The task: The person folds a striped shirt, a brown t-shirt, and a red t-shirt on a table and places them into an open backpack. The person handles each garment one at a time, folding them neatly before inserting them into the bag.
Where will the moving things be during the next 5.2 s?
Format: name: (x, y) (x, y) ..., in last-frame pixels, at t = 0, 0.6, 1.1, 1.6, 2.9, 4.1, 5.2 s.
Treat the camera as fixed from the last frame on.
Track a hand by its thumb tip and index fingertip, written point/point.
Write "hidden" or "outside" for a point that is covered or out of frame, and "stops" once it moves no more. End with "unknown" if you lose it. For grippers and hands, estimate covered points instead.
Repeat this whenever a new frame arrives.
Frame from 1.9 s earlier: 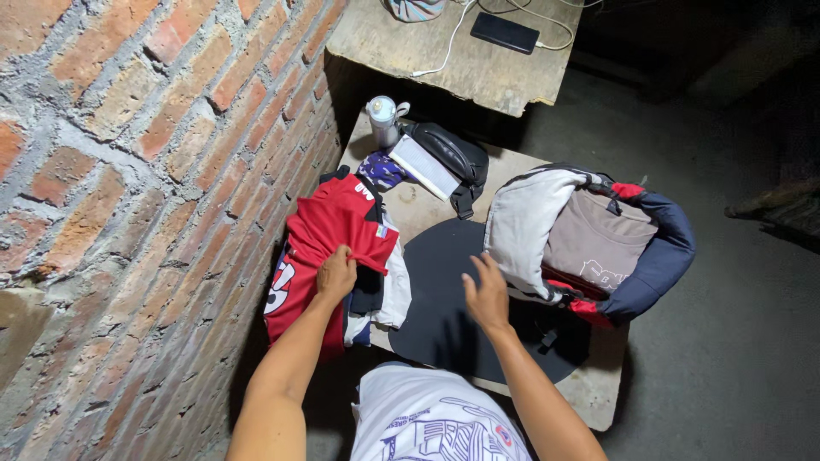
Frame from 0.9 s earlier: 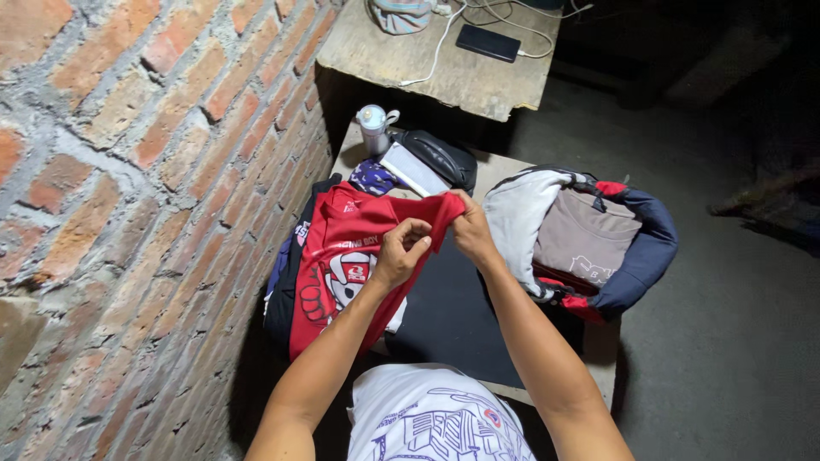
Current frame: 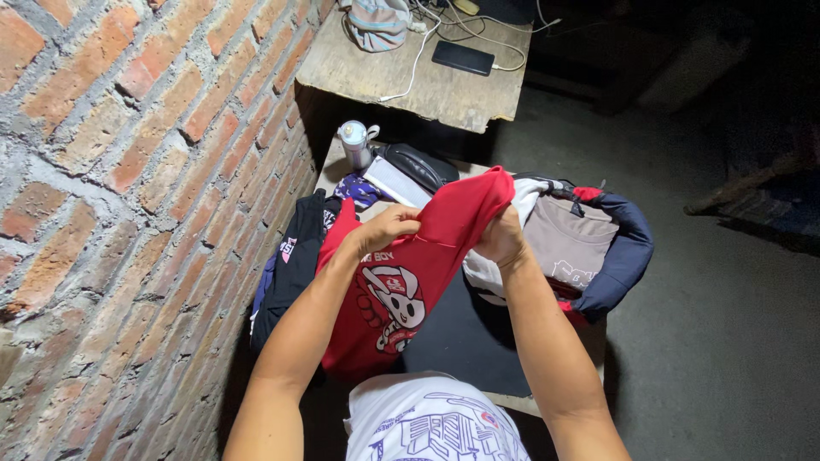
red printed t-shirt: (402, 271) (409, 254) (419, 218) (443, 169) (499, 242) (527, 256) (472, 228)
left hand: (423, 226)/(438, 224) (442, 168)/(458, 170) (387, 127)/(413, 124) (379, 71)/(406, 61) (365, 235)/(362, 235) (468, 279)/(469, 265) (286, 140)/(312, 122)
right hand: (493, 188)/(460, 189) (457, 220)/(437, 211) (450, 238)/(440, 222) (501, 215)/(490, 209) (626, 188)/(628, 198) (630, 214)/(630, 204) (666, 247)/(642, 233)

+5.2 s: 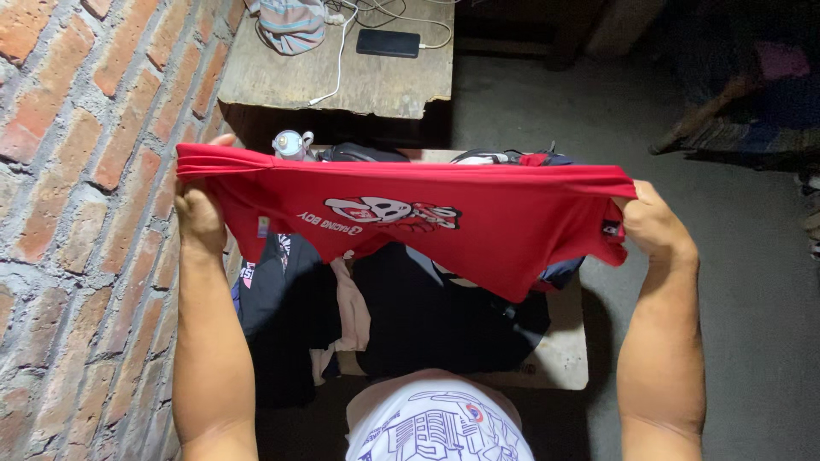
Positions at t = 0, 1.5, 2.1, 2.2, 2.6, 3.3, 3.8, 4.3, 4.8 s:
red printed t-shirt: (416, 218) (503, 223) (496, 202) (494, 206) (498, 208) (491, 207) (489, 199) (498, 204) (484, 229)
left hand: (198, 167)/(226, 142) (342, 256)/(345, 249) (362, 144)/(361, 133) (368, 146)/(366, 137) (381, 173)/(369, 158) (391, 217)/(399, 223) (365, 197)/(381, 194) (363, 219)/(375, 213) (362, 273)/(364, 269)
right hand: (614, 198)/(589, 187) (653, 287)/(649, 282) (652, 205)/(661, 202) (648, 208)/(658, 203) (637, 222)/(648, 216) (613, 246)/(586, 244) (573, 233)/(585, 232) (630, 240)/(652, 233) (593, 282)/(600, 282)

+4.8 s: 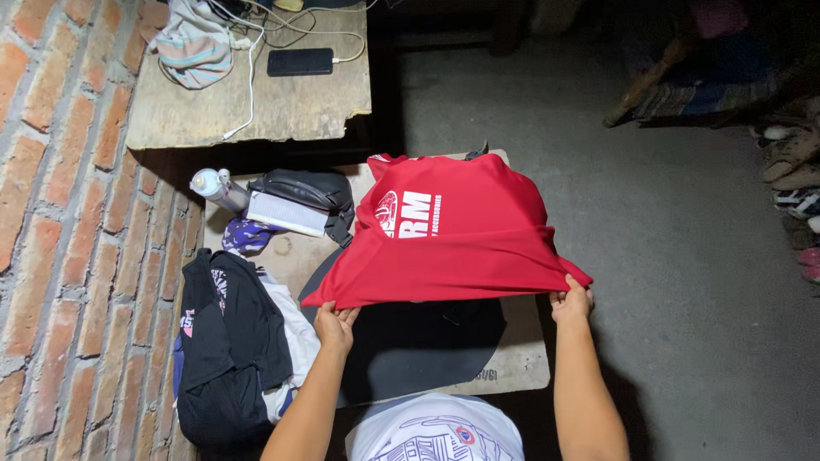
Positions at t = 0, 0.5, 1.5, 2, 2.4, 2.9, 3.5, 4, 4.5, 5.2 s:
red printed t-shirt: (451, 237) (449, 233) (456, 238) (450, 235) (452, 234) (449, 244) (450, 250) (455, 251) (458, 250) (461, 259)
left hand: (333, 302)/(335, 296) (342, 252)/(332, 246) (466, 187)/(474, 154) (382, 174)/(376, 167) (337, 160)/(334, 153) (328, 220)/(321, 208) (330, 278)/(330, 267) (386, 305)/(379, 296) (380, 292)/(374, 291) (404, 338)/(400, 330)
right hand: (566, 273)/(574, 272) (565, 236)/(579, 231) (482, 175)/(480, 167) (518, 197)/(520, 187) (582, 202)/(576, 195) (590, 251)/(584, 231) (552, 269)/(569, 255) (543, 275)/(544, 277) (541, 267)/(520, 267) (564, 261)/(545, 262)

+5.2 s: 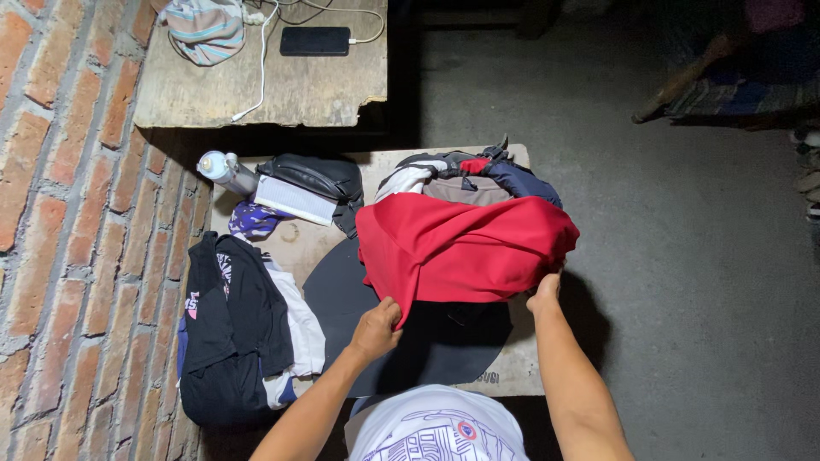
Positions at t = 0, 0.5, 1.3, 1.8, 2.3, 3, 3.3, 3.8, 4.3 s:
red printed t-shirt: (461, 250) (462, 245) (474, 241) (452, 241) (430, 241) stops
left hand: (397, 326)/(394, 319) (384, 225)/(376, 202) (425, 272)/(404, 233) (411, 238)/(409, 224) (404, 235)/(396, 224) (396, 235)/(403, 220) (403, 247)/(408, 228) (398, 212)/(407, 200) (372, 194)/(375, 179)
right hand: (567, 257)/(548, 257) (578, 246)/(549, 240) (595, 237)/(582, 223) (507, 232)/(509, 222) (428, 275)/(436, 247) (419, 280)/(423, 264) (419, 275)/(430, 255) (422, 278)/(425, 247) (416, 278)/(421, 254)

